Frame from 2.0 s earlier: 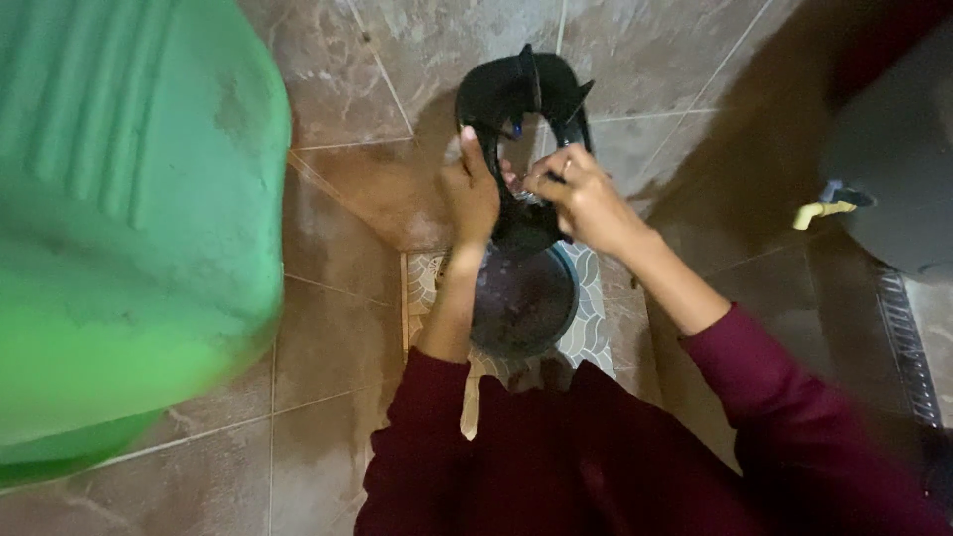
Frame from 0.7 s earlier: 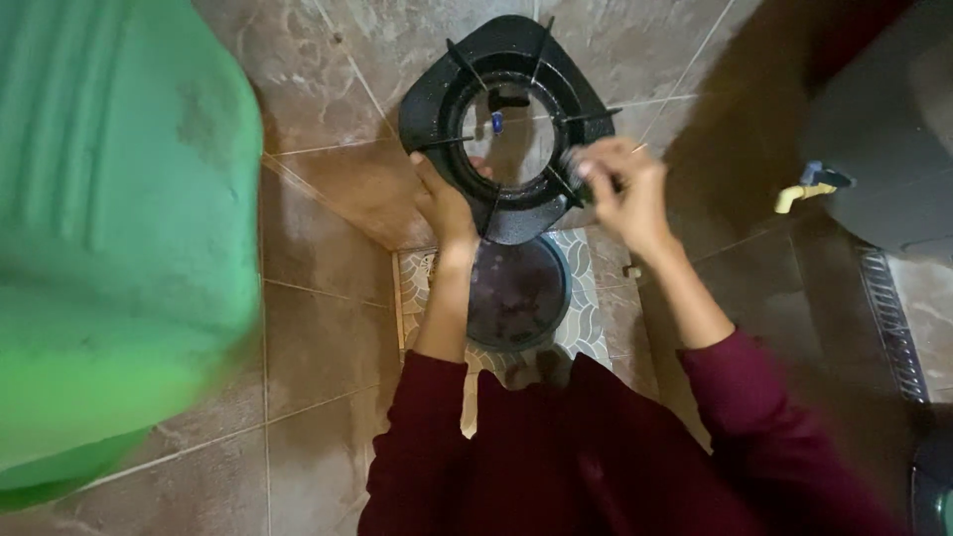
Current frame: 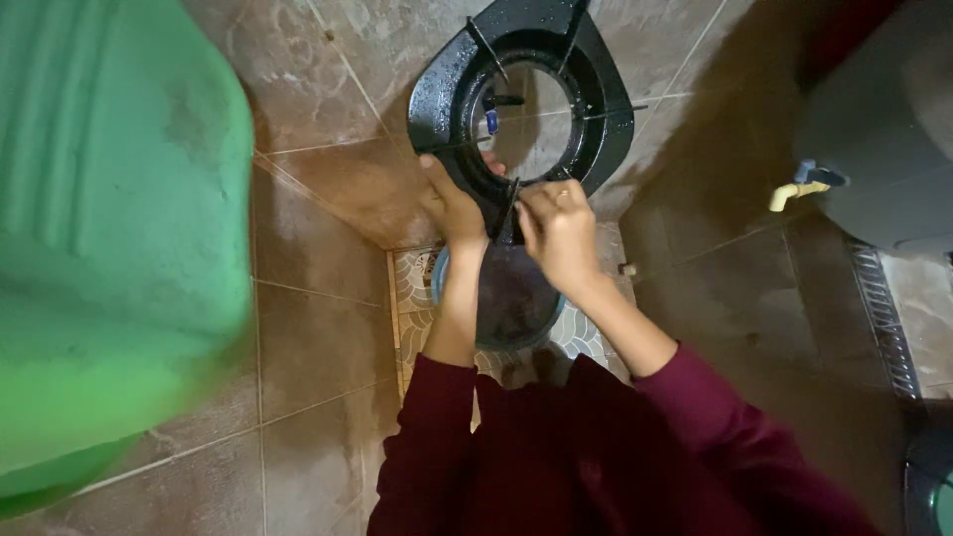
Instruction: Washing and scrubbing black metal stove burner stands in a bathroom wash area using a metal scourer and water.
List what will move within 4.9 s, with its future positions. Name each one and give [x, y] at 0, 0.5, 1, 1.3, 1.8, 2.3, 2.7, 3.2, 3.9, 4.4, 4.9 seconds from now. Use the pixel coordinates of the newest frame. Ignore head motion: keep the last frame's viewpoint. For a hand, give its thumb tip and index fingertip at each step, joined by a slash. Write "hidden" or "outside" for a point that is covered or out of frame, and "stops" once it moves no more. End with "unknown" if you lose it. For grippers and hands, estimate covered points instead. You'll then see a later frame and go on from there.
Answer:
black metal burner stand: [521, 115] [514, 117] [513, 115] [511, 120] [508, 117] [501, 119] [504, 115] [532, 106] [542, 114] [536, 123] [538, 130]
steel wool scourer: [530, 213] [534, 207] [529, 204] [538, 200] [525, 195] [539, 193] [657, 155] [633, 149] [618, 154] [610, 147] [602, 154]
left hand: [422, 158]/[477, 154] [433, 163]/[487, 165] [439, 168]/[477, 180] [439, 170]/[462, 205] [431, 169]/[463, 194] [425, 165]/[467, 177] [404, 158]/[461, 152] [416, 152]/[481, 143] [444, 154]/[506, 153] [452, 156]/[507, 163] [467, 162]/[513, 169]
right hand: [527, 213]/[524, 198] [540, 215]/[534, 200] [527, 201]/[527, 192] [532, 192]/[553, 161] [527, 197]/[544, 167] [535, 192]/[552, 162] [647, 122]/[687, 108] [612, 145]/[643, 130] [619, 175]/[621, 141] [619, 164]/[618, 132] [607, 180]/[610, 149]

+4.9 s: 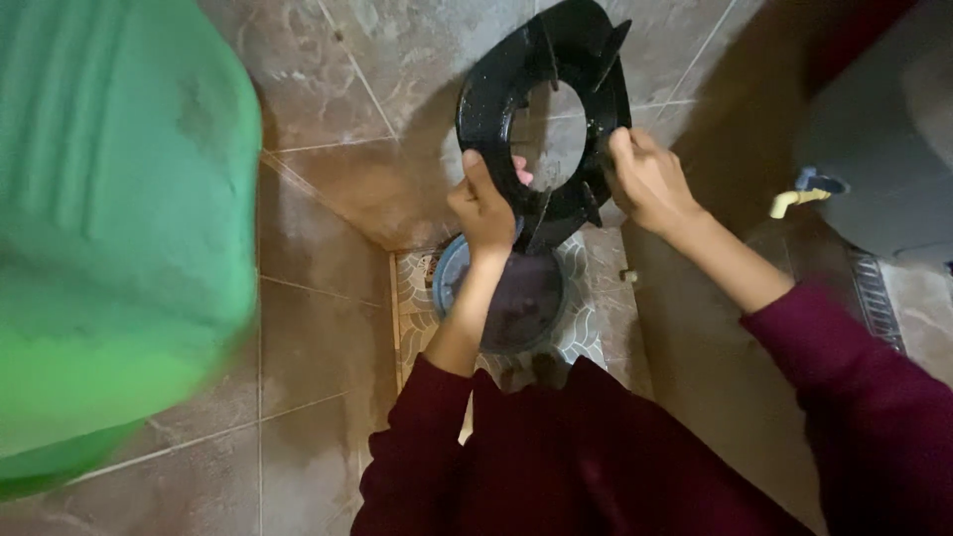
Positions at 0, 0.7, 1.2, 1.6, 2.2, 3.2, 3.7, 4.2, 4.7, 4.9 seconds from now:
black metal burner stand: [545, 127] [536, 133] [539, 154] [516, 163] [578, 256] [707, 319] [684, 336] [589, 298] [484, 265] [479, 248]
steel wool scourer: [608, 153] [640, 123] [587, 151] [649, 155] [886, 337] [902, 328] stops
green plastic water dipper: hidden hidden hidden hidden hidden outside outside [885, 383] [507, 168] [464, 146]
left hand: [474, 157]/[519, 166] [461, 154]/[507, 168] [469, 173]/[510, 186] [440, 180]/[486, 192] [502, 228]/[525, 247] [639, 277]/[666, 300] [620, 303]/[644, 318] [566, 257]/[564, 280] [494, 205]/[479, 202] [476, 196]/[461, 190]
right hand: [612, 179]/[616, 148] [631, 137]/[649, 106] [588, 152]/[601, 107] [643, 140]/[656, 125] [907, 338]/[920, 333] outside outside [909, 516]/[919, 494] [543, 255]/[565, 232] [519, 240]/[534, 212]

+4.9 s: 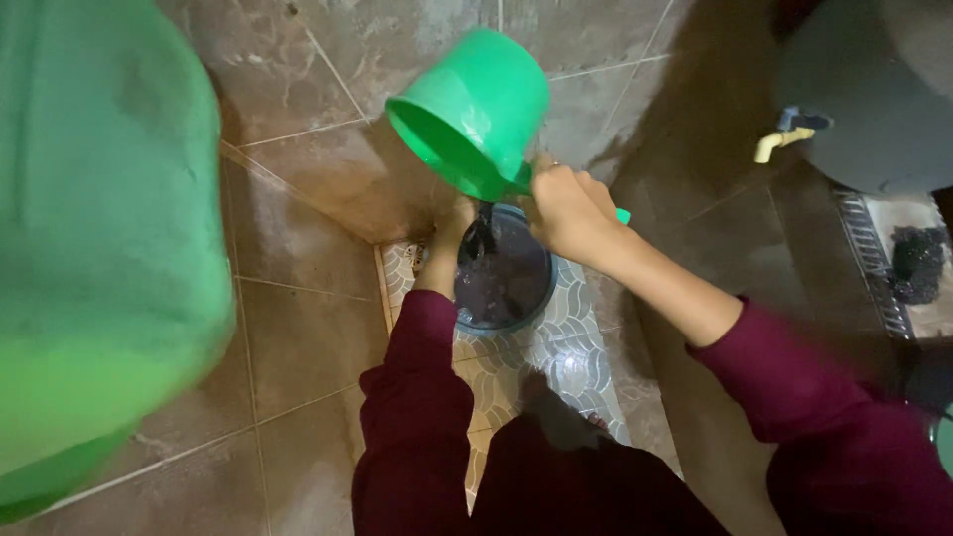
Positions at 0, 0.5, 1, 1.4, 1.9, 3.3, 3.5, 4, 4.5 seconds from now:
black metal burner stand: [481, 231] [477, 225] [475, 223] [491, 243] [562, 258] [496, 247] [482, 241] [454, 248] [440, 238]
green plastic water dipper: [469, 116] [461, 113] [772, 227] outside outside [929, 266] [667, 253] [498, 203] [530, 186]
left hand: [473, 178]/[456, 173] [461, 174]/[449, 179] [472, 234]/[462, 229] [476, 237]/[487, 239] [597, 231]/[601, 227] [462, 242]/[474, 241] [473, 224]/[464, 231] [451, 220]/[437, 223] [436, 221]/[420, 231]
right hand: [533, 213]/[545, 183] [553, 207]/[544, 178] [836, 351]/[808, 343] outside [936, 476]/outside outside [745, 286]/[747, 312] [545, 218]/[564, 247] [569, 198]/[591, 229]

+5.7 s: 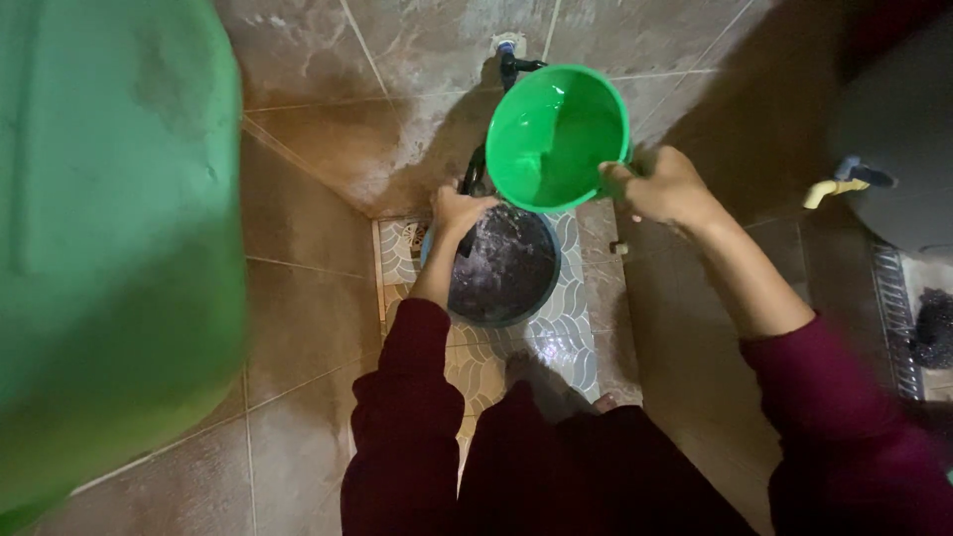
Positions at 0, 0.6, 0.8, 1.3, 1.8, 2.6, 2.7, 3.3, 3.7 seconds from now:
black metal burner stand: [472, 194] [498, 227] [486, 230] [479, 240] [501, 234] [468, 250] [463, 248] [483, 215] [475, 201]
green plastic water dipper: [557, 138] [555, 129] [554, 123] [554, 132] [541, 127] [518, 114] [514, 104] [540, 91] [709, 180]
left hand: [491, 195]/[465, 194] [496, 187]/[497, 199] [516, 182]/[480, 177] [489, 203]/[481, 201] [513, 198]/[506, 198] [504, 184]/[496, 176] [500, 186]/[494, 179] [488, 172]/[479, 184] [475, 179]/[463, 203]
right hand: [602, 169]/[622, 195] [585, 163]/[621, 179] [588, 158]/[620, 172] [581, 164]/[618, 175] [567, 160]/[608, 173] [545, 173]/[590, 169] [541, 176]/[585, 169] [569, 201]/[606, 181] [731, 257]/[748, 256]

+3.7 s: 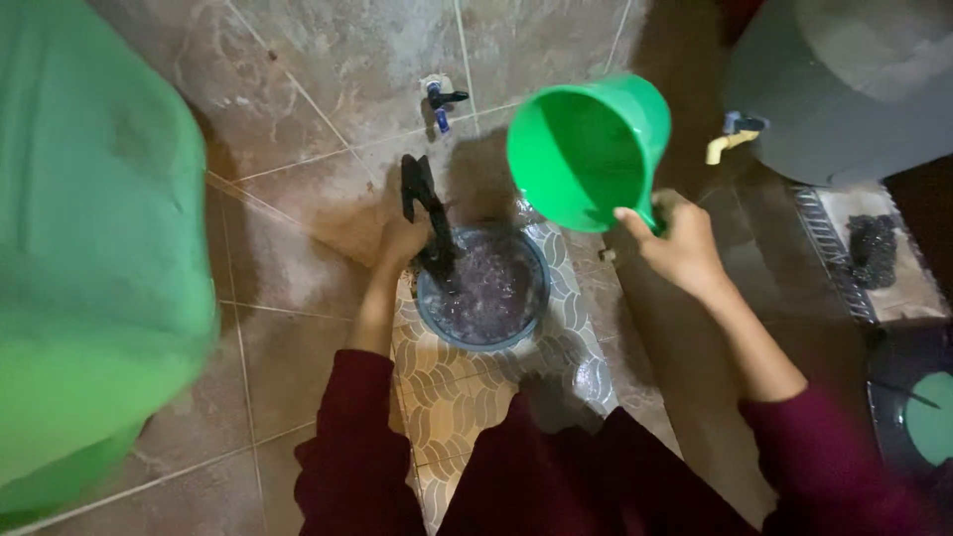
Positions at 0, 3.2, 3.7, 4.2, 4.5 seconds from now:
black metal burner stand: [427, 219] [522, 257] [636, 301] [689, 340] [689, 351]
green plastic water dipper: [587, 153] hidden outside outside outside
left hand: [422, 200]/[418, 224] [492, 310]/[501, 290] [585, 335]/[592, 315] [633, 367]/[640, 348] [634, 376]/[640, 358]

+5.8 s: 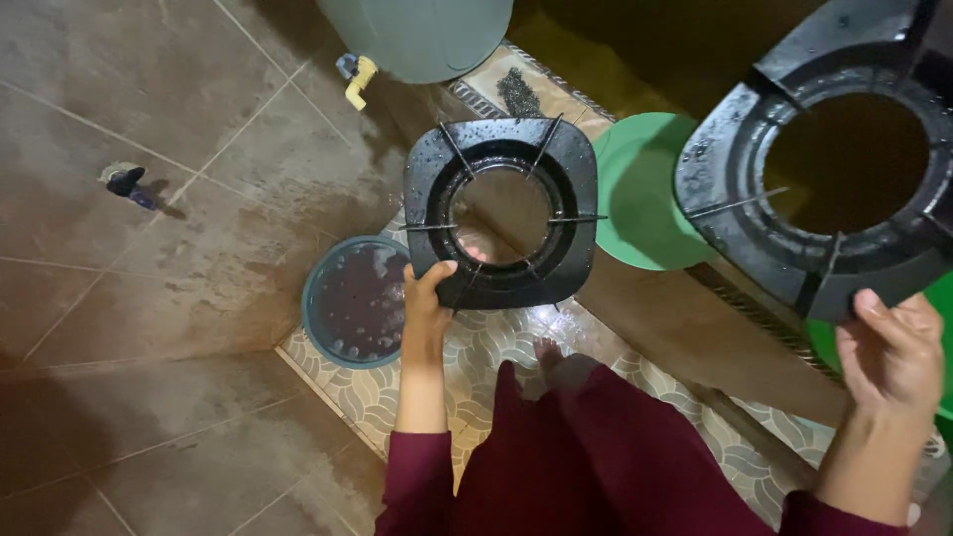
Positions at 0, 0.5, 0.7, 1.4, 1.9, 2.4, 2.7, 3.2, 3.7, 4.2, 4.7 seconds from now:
black metal burner stand: [500, 213] [489, 209] [480, 203] [538, 214] [481, 251] [662, 179] [670, 179] [668, 172] [651, 188] stops
black metal burner stand: [844, 162] [853, 179] [848, 191] [519, 233] [506, 231] [706, 179] [698, 190] [684, 180] [462, 206] [349, 296] [402, 275]
steel wool scourer: [518, 95] [518, 95] [518, 95] [518, 95] [518, 95] [518, 95] [518, 95] [518, 95] [518, 95] [505, 96] [751, 155]
left hand: [452, 269]/[457, 245] [440, 268]/[445, 239] [438, 260]/[443, 242] [393, 279]/[438, 250] [419, 272]/[465, 249] [561, 180]/[579, 199] [570, 193]/[585, 221] [549, 208]/[543, 210] [463, 273]/[438, 236] [352, 344]/[343, 325] [379, 316]/[384, 297]
right hand: [856, 300]/[864, 288] [867, 319]/[876, 285] [861, 328]/[871, 299] [596, 301]/[583, 276] [586, 288]/[569, 268] [748, 265]/[739, 240] [744, 279]/[737, 249] [739, 269]/[727, 242] [527, 275]/[514, 264] [499, 119]/[501, 73] [743, 143]/[757, 100]

